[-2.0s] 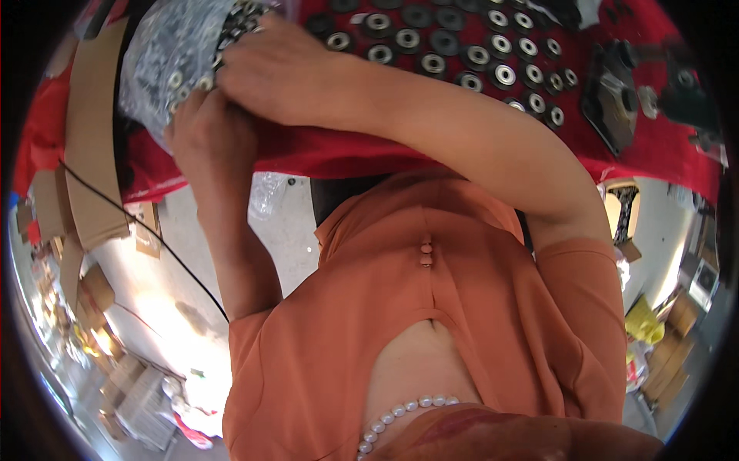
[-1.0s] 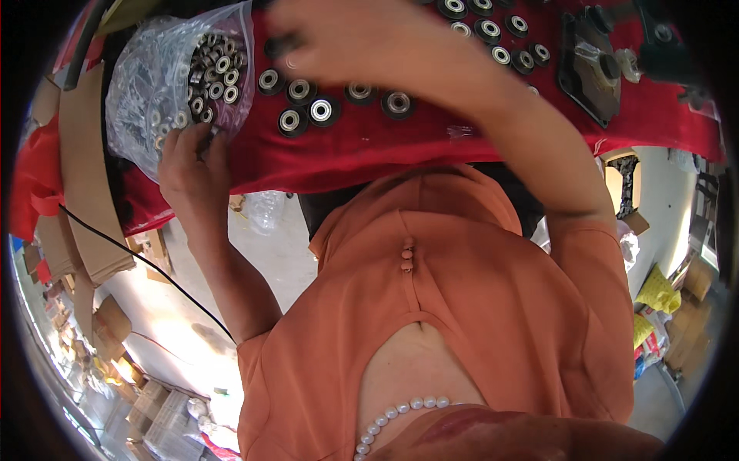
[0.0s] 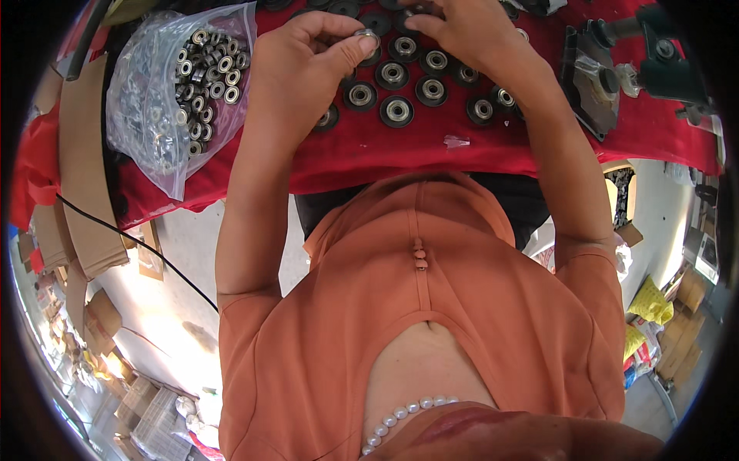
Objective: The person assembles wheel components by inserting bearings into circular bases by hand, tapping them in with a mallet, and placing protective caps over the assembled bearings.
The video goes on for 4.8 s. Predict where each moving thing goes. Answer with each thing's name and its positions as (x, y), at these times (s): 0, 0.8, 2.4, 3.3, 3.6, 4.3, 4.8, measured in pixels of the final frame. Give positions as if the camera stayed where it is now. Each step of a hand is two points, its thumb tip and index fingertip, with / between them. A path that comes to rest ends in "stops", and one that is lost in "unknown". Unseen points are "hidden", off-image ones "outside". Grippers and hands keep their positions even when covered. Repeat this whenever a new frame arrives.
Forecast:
left hand: (370, 44)/(355, 32) (367, 25)/(361, 21) (348, 6)/(342, 5) (235, 71)/(229, 57) (232, 74)/(225, 59) (246, 66)/(237, 51) (315, 17)/(307, 18)
right hand: (412, 21)/(413, 5) (396, 72)/(413, 24) (390, 42)/(382, 28) (333, 42)/(345, 11) (335, 38)/(342, 9) (337, 13)/outside outside

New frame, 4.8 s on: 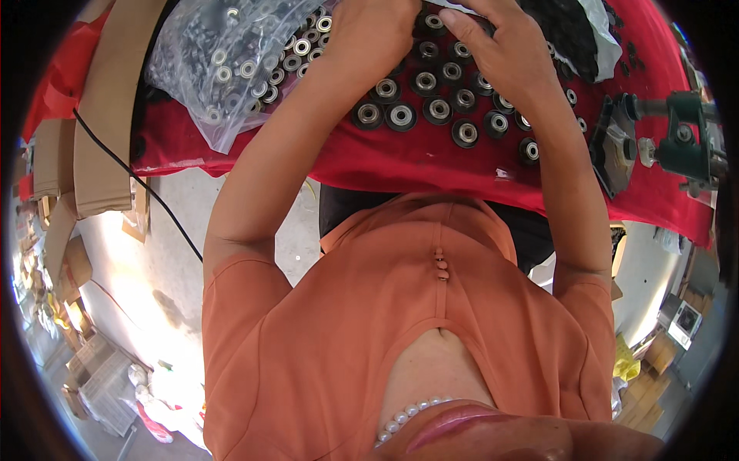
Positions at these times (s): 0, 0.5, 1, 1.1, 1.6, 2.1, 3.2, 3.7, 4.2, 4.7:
small silver ball bearing: hidden hidden hidden hidden (319, 30) (365, 14) hidden hidden hidden hidden
left hand: (406, 23)/(399, 21) (336, 34)/(339, 20) (334, 27)/(332, 11) (330, 24)/(326, 10) (325, 33)/(320, 17) (361, 22)/(354, 8) (307, 62)/(310, 45) (312, 65)/(308, 47) (305, 51)/(299, 35) (306, 52)/(306, 37)
right hand: (449, 16)/outside (404, 56)/(411, 17) (391, 66)/(403, 21) (410, 51)/(421, 16) (483, 34)/(483, 16) (510, 27)/(504, 10) (522, 65)/(508, 44) (531, 44)/(528, 33) (505, 50)/(508, 50) (531, 46)/(527, 36)

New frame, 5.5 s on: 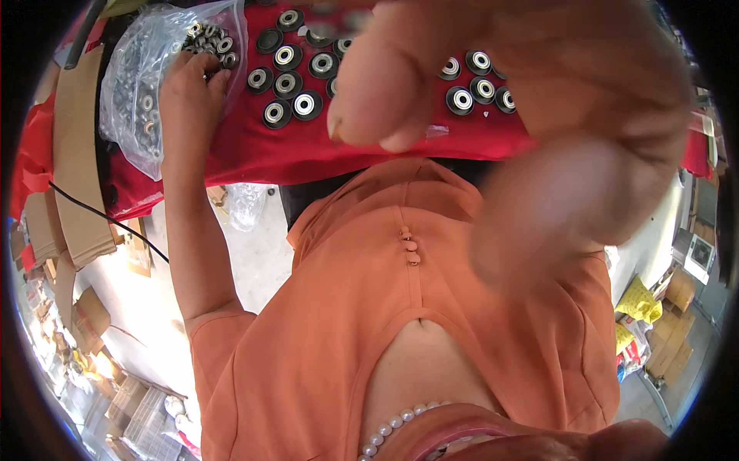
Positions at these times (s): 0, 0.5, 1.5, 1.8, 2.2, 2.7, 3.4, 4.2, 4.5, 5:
left hand: (219, 78)/(210, 70) (206, 56)/(204, 50) unknown
right hand: (452, 125)/(374, 16) outside (379, 63)/(377, 50) (366, 101)/(364, 80) outside outside (386, 16)/outside unknown

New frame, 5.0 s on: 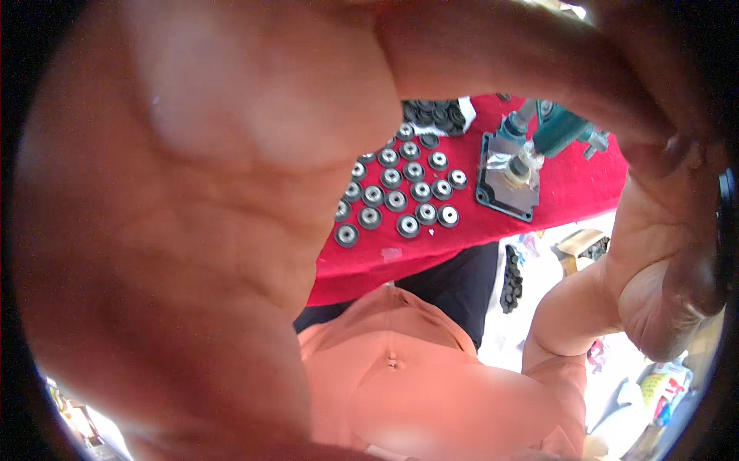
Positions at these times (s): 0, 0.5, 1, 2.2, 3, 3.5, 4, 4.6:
mallet with amber head and dark handle: hidden hidden (181, 68) (181, 68) (181, 68) (181, 68) (182, 57) outside
left hand: (122, 146)/(81, 66) (131, 157)/(98, 84) (171, 122)/(150, 61) (190, 14)/outside (90, 198)/(77, 184) (143, 77)/(132, 75) (153, 117)/(148, 117) (172, 137)/(180, 130)

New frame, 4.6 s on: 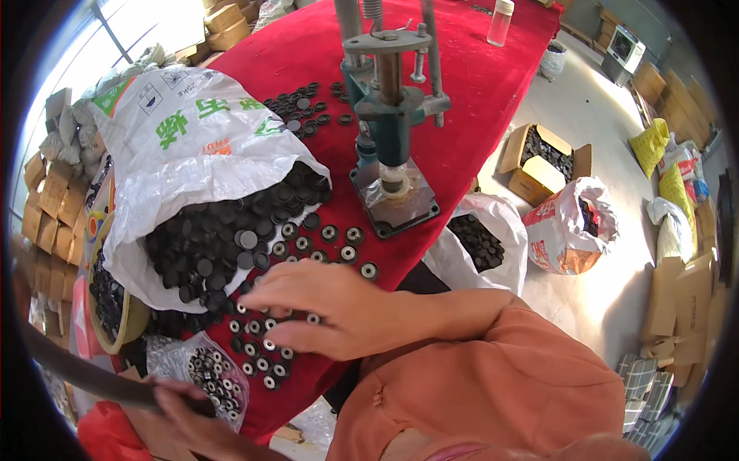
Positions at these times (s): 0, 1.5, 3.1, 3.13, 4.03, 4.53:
mallet with amber head and dark handle: (72, 369) (459, 241) (456, 206) (456, 207) (464, 187) (427, 203)
left hand: (153, 387)/(152, 374) (373, 325)/(365, 311) (392, 280)/(362, 252) (392, 281)/(362, 253) (374, 324)/(350, 308) (371, 290)/(347, 269)
right hand: (273, 340)/(245, 304) (460, 303)/(452, 271) (444, 275)/(440, 226) (444, 275)/(440, 227) (433, 268)/(426, 216) (429, 273)/(424, 225)

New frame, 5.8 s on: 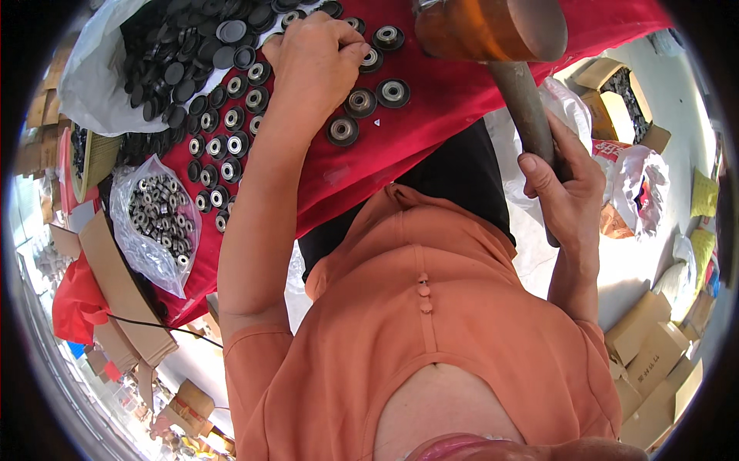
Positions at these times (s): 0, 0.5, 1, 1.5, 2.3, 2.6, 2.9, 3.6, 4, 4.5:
mallet with amber head and dark handle: (515, 88) (504, 86) (459, 52) (475, 41) (378, 18) outside outside (278, 60) (332, 35) (341, 58)
left hand: (361, 46)/(351, 42) (360, 43)/(344, 30) (282, 116)/(265, 117) (282, 164)/(265, 161) (300, 171)/(289, 170) stops
right hand: (516, 156)/(530, 106) (510, 154)/(525, 101) (478, 124)/(485, 51) (494, 93)/(501, 34) (408, 52)/outside (406, 18)/outside (355, 17)/outside (321, 76)/(286, 22) (379, 71)/(370, 12) (391, 109)/(370, 39)

